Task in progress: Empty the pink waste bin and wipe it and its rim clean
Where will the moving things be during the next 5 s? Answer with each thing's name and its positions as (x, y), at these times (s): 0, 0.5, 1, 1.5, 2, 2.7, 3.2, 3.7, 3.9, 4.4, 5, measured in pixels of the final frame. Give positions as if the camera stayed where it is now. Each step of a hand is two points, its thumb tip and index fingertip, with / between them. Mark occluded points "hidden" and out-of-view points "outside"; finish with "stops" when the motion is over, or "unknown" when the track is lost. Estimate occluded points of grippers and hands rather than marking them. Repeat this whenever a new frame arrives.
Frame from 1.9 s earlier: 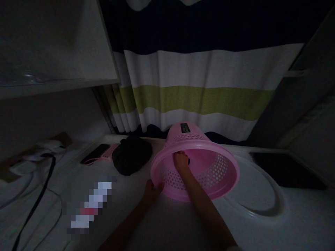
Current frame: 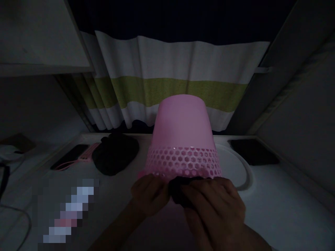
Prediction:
pink waste bin: (182, 143) (178, 140) (176, 137) (182, 138) (173, 129) (173, 131) (171, 130) (175, 131) (180, 129) (187, 133) (182, 134)
black wiping cloth: (181, 190) (188, 177) (216, 168) (178, 177) (211, 153) (206, 153) (207, 151) (216, 144) (225, 144) (210, 162) (202, 165)
left hand: (165, 184)/(167, 192) (154, 172)/(153, 181) (148, 165)/(146, 174) (164, 172)/(162, 183) (145, 157)/(141, 164) (145, 160)/(142, 164) unknown
right hand: (187, 206)/(180, 191) (194, 180)/(195, 181) (222, 160)/(218, 172) (179, 179)/(185, 182) (219, 152)/(208, 152) (214, 150)/(207, 159) (213, 143)/(203, 148) (222, 139)/(213, 144) (231, 140)/(220, 145) (220, 160)/(220, 169) (210, 163)/(209, 169)

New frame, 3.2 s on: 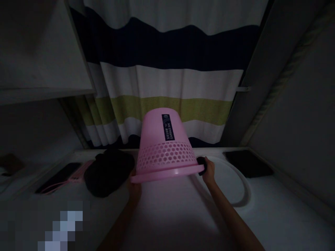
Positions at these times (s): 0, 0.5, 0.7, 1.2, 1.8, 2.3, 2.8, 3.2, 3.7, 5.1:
pink waste bin: (166, 145) (170, 145) (174, 144) (180, 148) (175, 149) (175, 149) (173, 149) (173, 149) (170, 146) (167, 144)
black wiping cloth: (202, 165) (209, 157) (217, 157) (203, 176) (195, 180) (194, 180) (192, 179) (188, 181) (192, 174) (197, 165)
right hand: (206, 156)/(198, 162) (213, 152)/(206, 158) (221, 153)/(213, 158) (212, 174)/(212, 183) (203, 177)/(202, 183) (201, 178)/(201, 185) (199, 177)/(199, 184) (196, 178)/(196, 184) (199, 171)/(200, 179) (204, 161)/(203, 170)

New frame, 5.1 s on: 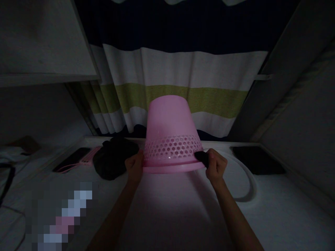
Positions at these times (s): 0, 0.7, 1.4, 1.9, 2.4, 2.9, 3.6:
black wiping cloth: (202, 158) (205, 155) (181, 175) (193, 162) (197, 161) (182, 170) (189, 165)
left hand: (142, 152)/(138, 167) (136, 148)/(135, 162) (168, 176)/(165, 178) (145, 153)/(139, 166) (141, 149)/(141, 160) (165, 167)/(158, 178) (154, 158)/(144, 172)
right hand: (210, 154)/(208, 164) (213, 151)/(211, 163) (187, 174)/(188, 180) (200, 160)/(199, 168) (203, 159)/(204, 169) (188, 170)/(188, 174) (196, 165)/(194, 170)

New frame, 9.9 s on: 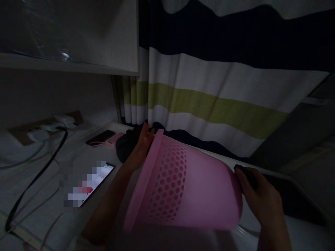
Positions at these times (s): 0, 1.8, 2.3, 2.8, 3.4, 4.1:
pink waste bin: (183, 187) (187, 175) (184, 174) (181, 177) (192, 191) (190, 190)
black wiping cloth: (246, 176) (205, 141) (211, 153) (210, 162) (221, 156) (216, 168)
left hand: (145, 136)/(148, 123) (150, 138)/(150, 146) (147, 138)/(150, 132) (150, 140)/(151, 133) (170, 153)/(169, 135) (183, 184)/(184, 153)
right hand: (238, 170)/(240, 169) (202, 141)/(200, 139) (210, 151)/(202, 149) (211, 159)/(202, 157) (227, 159)/(220, 145) (210, 181)/(208, 161)

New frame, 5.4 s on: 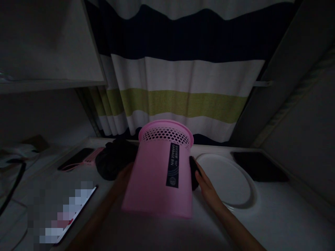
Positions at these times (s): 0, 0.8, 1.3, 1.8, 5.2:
pink waste bin: (162, 170) (158, 172) (170, 170) (167, 167) (162, 163)
black wiping cloth: (194, 173) (181, 155) (199, 161) (196, 165) (191, 164)
left hand: (134, 166)/(138, 161) (140, 160)/(135, 147) (142, 166)/(147, 160) (139, 179)/(138, 163) unknown
right hand: (196, 171)/(193, 158) (177, 164)/(177, 147) (199, 165)/(199, 152) (199, 170)/(196, 159) (192, 165)/(188, 159)

